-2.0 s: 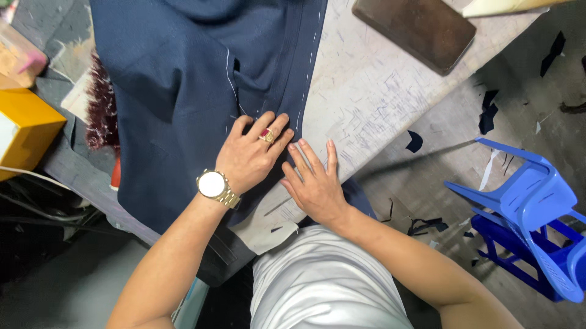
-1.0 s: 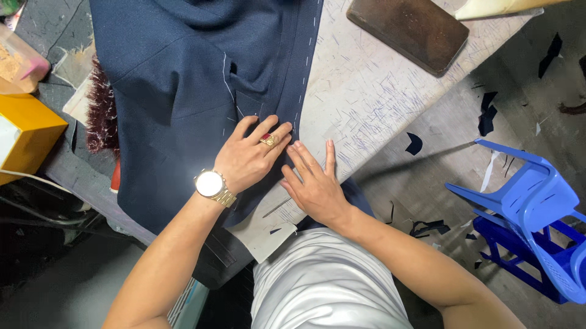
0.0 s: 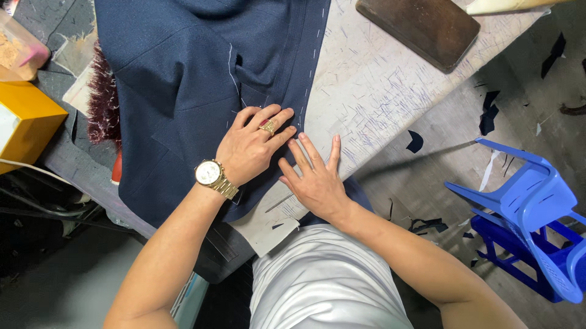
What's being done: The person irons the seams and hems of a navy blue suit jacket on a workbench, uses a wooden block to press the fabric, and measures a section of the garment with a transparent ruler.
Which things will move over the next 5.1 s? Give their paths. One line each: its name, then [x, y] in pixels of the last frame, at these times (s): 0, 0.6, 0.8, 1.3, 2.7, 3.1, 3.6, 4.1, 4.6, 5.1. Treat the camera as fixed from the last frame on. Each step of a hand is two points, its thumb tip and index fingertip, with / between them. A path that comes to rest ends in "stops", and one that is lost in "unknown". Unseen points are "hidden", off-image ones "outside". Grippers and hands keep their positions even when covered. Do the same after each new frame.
steam iron with black handle: hidden hidden hidden hidden hidden outside outside outside [350, 145] [340, 135]
left hand: [280, 135]/[292, 129] [284, 142]/[292, 134] [283, 139]/[291, 131] [282, 138]/[289, 133] [282, 130]/[293, 122] [280, 131]/[294, 122] [279, 144]/[288, 129] [274, 148]/[288, 129] [276, 143]/[289, 126] [275, 151]/[279, 140]
right hand: [278, 174]/[279, 159] [276, 176]/[283, 158] [283, 177]/[289, 162] [282, 175]/[287, 159] [282, 174]/[285, 155] outside outside outside [341, 177]/[341, 145] [311, 165]/[335, 141]

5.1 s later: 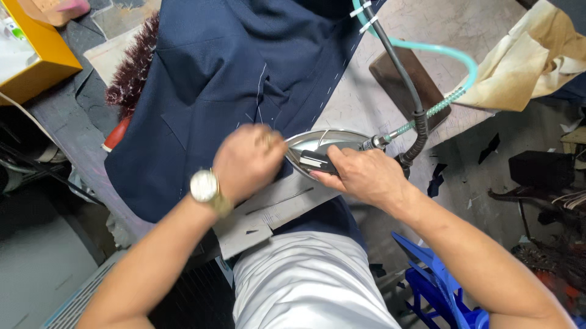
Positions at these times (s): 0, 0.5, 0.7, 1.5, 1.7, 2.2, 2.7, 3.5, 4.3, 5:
navy blue suit jacket: [238, 82] [238, 82] [238, 82] [238, 82] [238, 82] [238, 82] [238, 82] [238, 82] [238, 82] [254, 46]
steam iron with black handle: [337, 160] [332, 152] [338, 155] [344, 159] [344, 159] [344, 159] [344, 159] [331, 152] [465, 11] outside
flat brown wooden pressing block: [409, 90] [409, 90] [409, 90] [405, 83] [471, 113] [349, 234] [305, 238] [279, 189] [297, 163] [292, 174]
thin metal rod: [279, 201] [279, 201] [279, 201] [279, 201] [279, 201] [260, 211] [239, 221] [205, 237] [205, 237] hidden
left hand: [281, 158]/[288, 149] [291, 209]/[290, 201] [287, 209]/[287, 209] [261, 214]/[263, 211] [306, 232]/[304, 225] [252, 224]/[251, 224] [235, 237]/[227, 243] [290, 208]/[274, 193] [320, 172]/[300, 159] [382, 9]/outside
right hand: [314, 176]/[337, 162] [318, 175]/[326, 149] [330, 180]/[330, 153] [407, 117]/[418, 89] [456, 144]/[478, 125] [376, 257]/[370, 236] [331, 253]/[319, 240] [324, 167]/[313, 145] outside [444, 11]/outside

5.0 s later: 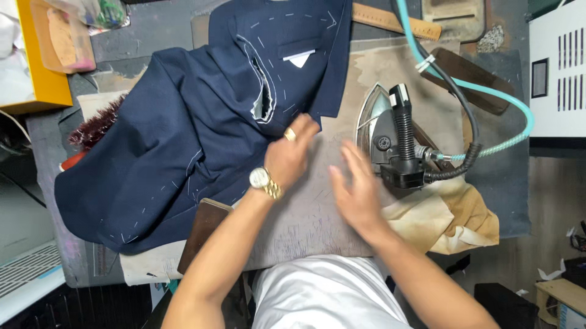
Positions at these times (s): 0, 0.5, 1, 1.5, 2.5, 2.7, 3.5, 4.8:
navy blue suit jacket: [211, 128] [212, 125] [215, 136] [240, 126] [220, 131] [209, 139] [210, 135] [212, 146]
transparent ruler: [100, 260] [100, 260] hidden hidden hidden [87, 307] [256, 138] [240, 159]
left hand: [302, 142]/[314, 125] [294, 120]/[295, 109] [265, 176]/[268, 175] [80, 232]/[93, 232] unknown
right hand: [336, 165]/[345, 143] [321, 113]/[329, 106] [282, 170]/[285, 173] [292, 180]/[317, 164] [289, 162]/[309, 148] [285, 159]/[304, 142] [286, 174]/[299, 153] [269, 200]/[278, 193]

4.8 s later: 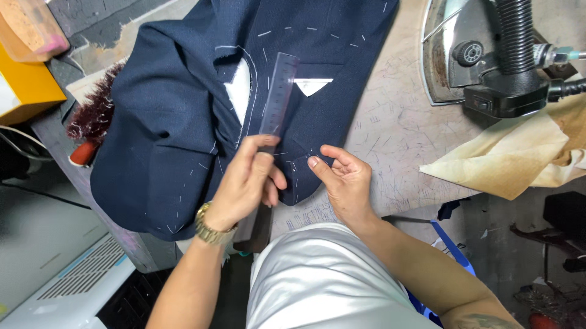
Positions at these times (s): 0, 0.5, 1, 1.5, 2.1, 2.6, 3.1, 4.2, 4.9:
transparent ruler: [273, 123] [240, 173] [233, 177] [229, 179] [227, 183] stops
left hand: [268, 154]/[277, 149] [239, 179]/[249, 152] [236, 181]/[238, 157] [240, 180]/[244, 158] [243, 181]/[247, 159] [243, 181]/[247, 157] [245, 181]/[249, 158] stops
right hand: [316, 163]/[324, 151] [315, 167]/[324, 155] [323, 173]/[339, 157] [324, 175]/[338, 160] [324, 173]/[340, 157] [326, 169]/[341, 156] stops

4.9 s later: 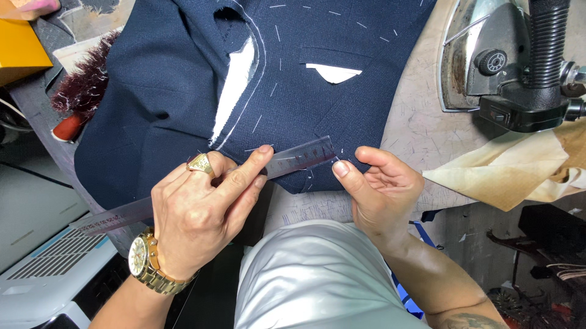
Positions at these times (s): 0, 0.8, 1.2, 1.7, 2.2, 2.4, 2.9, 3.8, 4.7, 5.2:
navy blue suit jacket: [243, 96] [243, 97] [232, 103] [234, 115] [215, 129] [199, 137] [232, 130] [219, 124] [213, 124] [213, 125]
flat brown wooden pressing block: [254, 218] [254, 218] [252, 200] [331, 197] [338, 194] stops
transparent ruler: [233, 175] [232, 179] [224, 261] [204, 251] [186, 241] [165, 254] [147, 218] [154, 236] [150, 236] [149, 236]
left hand: [260, 174]/[267, 148] [263, 176]/[268, 150] [274, 233]/[235, 199] [293, 230]/[286, 210] [199, 217]/[198, 213] [180, 235]/[181, 235] [157, 226]/[137, 233] [180, 223]/[169, 203] [185, 220]/[174, 197] [186, 219]/[175, 196]
right hand: [338, 166]/[356, 152] [338, 163]/[356, 151] [361, 128]/[371, 107] [369, 128]/[381, 96] [268, 205]/[252, 200] [224, 217]/[211, 209] [243, 223]/[220, 184] [236, 201]/[233, 181] stops

